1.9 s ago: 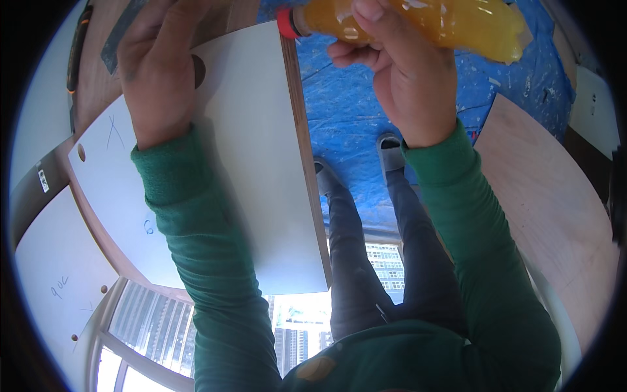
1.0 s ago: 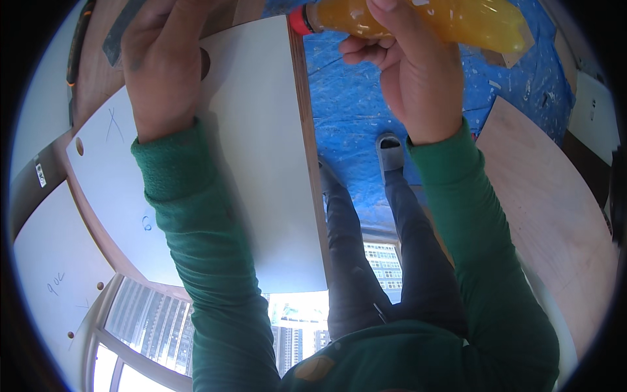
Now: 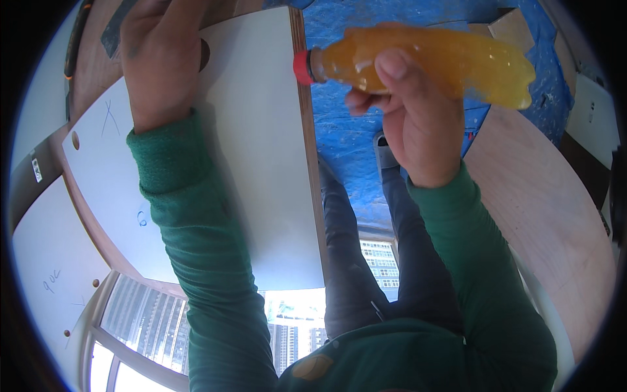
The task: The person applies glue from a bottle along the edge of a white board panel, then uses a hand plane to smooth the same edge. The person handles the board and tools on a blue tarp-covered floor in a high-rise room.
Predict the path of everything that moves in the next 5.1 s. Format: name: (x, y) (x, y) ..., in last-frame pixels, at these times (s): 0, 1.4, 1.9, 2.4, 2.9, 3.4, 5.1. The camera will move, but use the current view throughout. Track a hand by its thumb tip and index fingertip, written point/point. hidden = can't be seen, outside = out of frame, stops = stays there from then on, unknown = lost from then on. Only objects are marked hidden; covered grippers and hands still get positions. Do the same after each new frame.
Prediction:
plastic bottle of amber glue with red cap: (419, 63) (416, 119) (403, 134) (395, 187) (409, 185) (413, 152) (412, 109)
right hand: (392, 57)/(368, 40) (437, 116)/(396, 101) (432, 136)/(381, 106) (388, 212)/(385, 134) (370, 202)/(384, 131) (372, 176)/(386, 104) (373, 127)/(374, 75)

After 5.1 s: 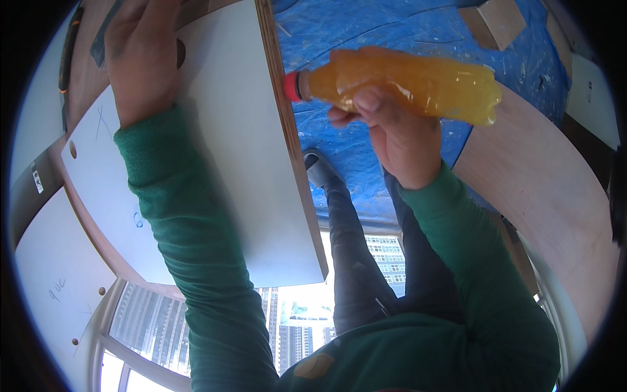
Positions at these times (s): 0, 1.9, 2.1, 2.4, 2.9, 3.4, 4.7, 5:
plastic bottle of amber glue with red cap: (397, 84) (401, 168) (399, 201) (398, 165) (397, 162) (398, 147) (405, 161) (411, 17)
right hand: (358, 106)/(356, 56) (361, 213)/(373, 137) (360, 231)/(368, 160) (358, 204)/(369, 126) (357, 192)/(363, 121) (361, 181)/(369, 109) (367, 181)/(368, 104) (363, 8)/outside

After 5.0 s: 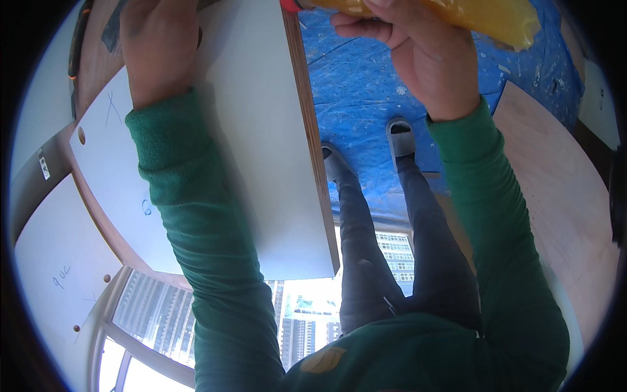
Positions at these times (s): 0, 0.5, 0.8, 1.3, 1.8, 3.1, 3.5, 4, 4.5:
plastic bottle of amber glue with red cap: (431, 7) (418, 18) (418, 28) (423, 30) (418, 153) (406, 224) (411, 149) (437, 225) (468, 174)
right hand: outside (401, 7)/(371, 4) (398, 35)/(376, 9) (417, 16)/(381, 5) (387, 171)/(381, 108) (372, 243)/(372, 198) (383, 171)/(376, 121) (432, 241)/(412, 200) (475, 178)/(443, 156)

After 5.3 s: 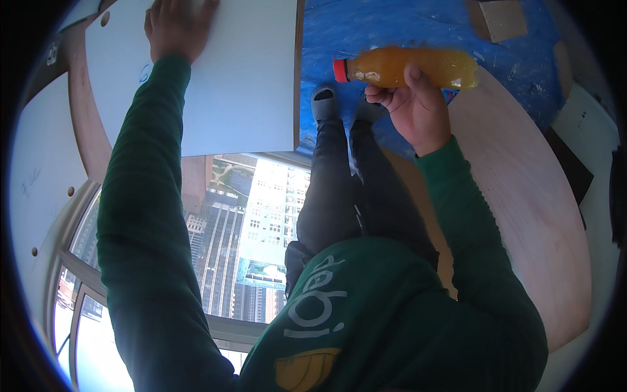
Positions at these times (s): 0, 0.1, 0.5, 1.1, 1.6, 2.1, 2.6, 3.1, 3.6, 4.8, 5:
plastic bottle of amber glue with red cap: (408, 68) (412, 70) (411, 49) (384, 66) (367, 88) (377, 107) (358, 92) (355, 89) (358, 88) (367, 53) (363, 81)
right hand: (413, 64)/(386, 53) (416, 68)/(388, 54) (420, 49)/(386, 25) (396, 64)/(364, 56) (362, 93)/(347, 81) (342, 115)/(355, 81) (365, 87)/(342, 84) (352, 88)/(332, 80) (329, 96)/(333, 74) (333, 69)/(334, 48) (331, 87)/(331, 66)

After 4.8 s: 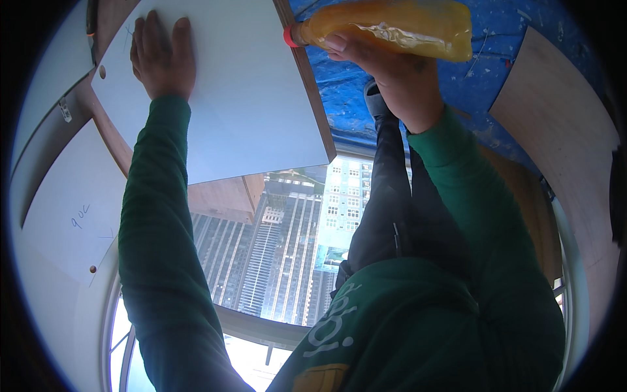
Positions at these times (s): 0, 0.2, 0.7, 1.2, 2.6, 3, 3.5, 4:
plastic bottle of amber glue with red cap: (384, 27) (390, 67) (390, 77) (391, 78) (389, 29) (395, 17) outside (406, 68)
right hand: (343, 60)/(339, 32) (348, 85)/(344, 56) (351, 96)/(345, 64) (352, 96)/(352, 59) (350, 32)/(341, 13) outside (359, 16)/(350, 4) (412, 69)/(382, 58)

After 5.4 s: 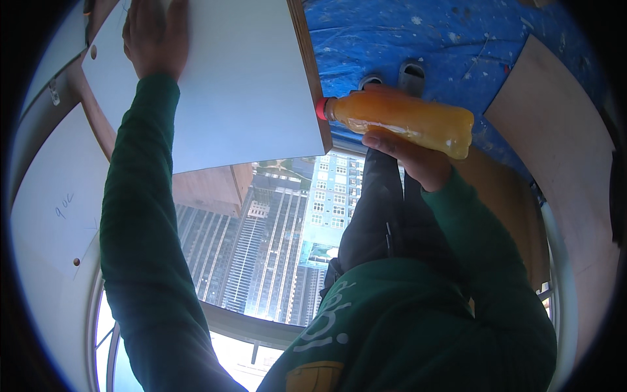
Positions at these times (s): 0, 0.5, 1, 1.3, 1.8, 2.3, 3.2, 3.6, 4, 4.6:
plastic bottle of amber glue with red cap: (399, 120) (400, 132) (394, 98) (398, 120) (398, 108) (397, 89) (401, 75) (398, 91) (395, 138) (400, 17)
right hand: (365, 138)/(369, 89) (371, 154)/(373, 104) (394, 103)/(367, 82) (369, 138)/(370, 97) (355, 129)/(364, 73) (352, 110)/(362, 52) (363, 97)/(360, 60) (361, 115)/(357, 77) (363, 159)/(366, 110) (359, 31)/(350, 7)

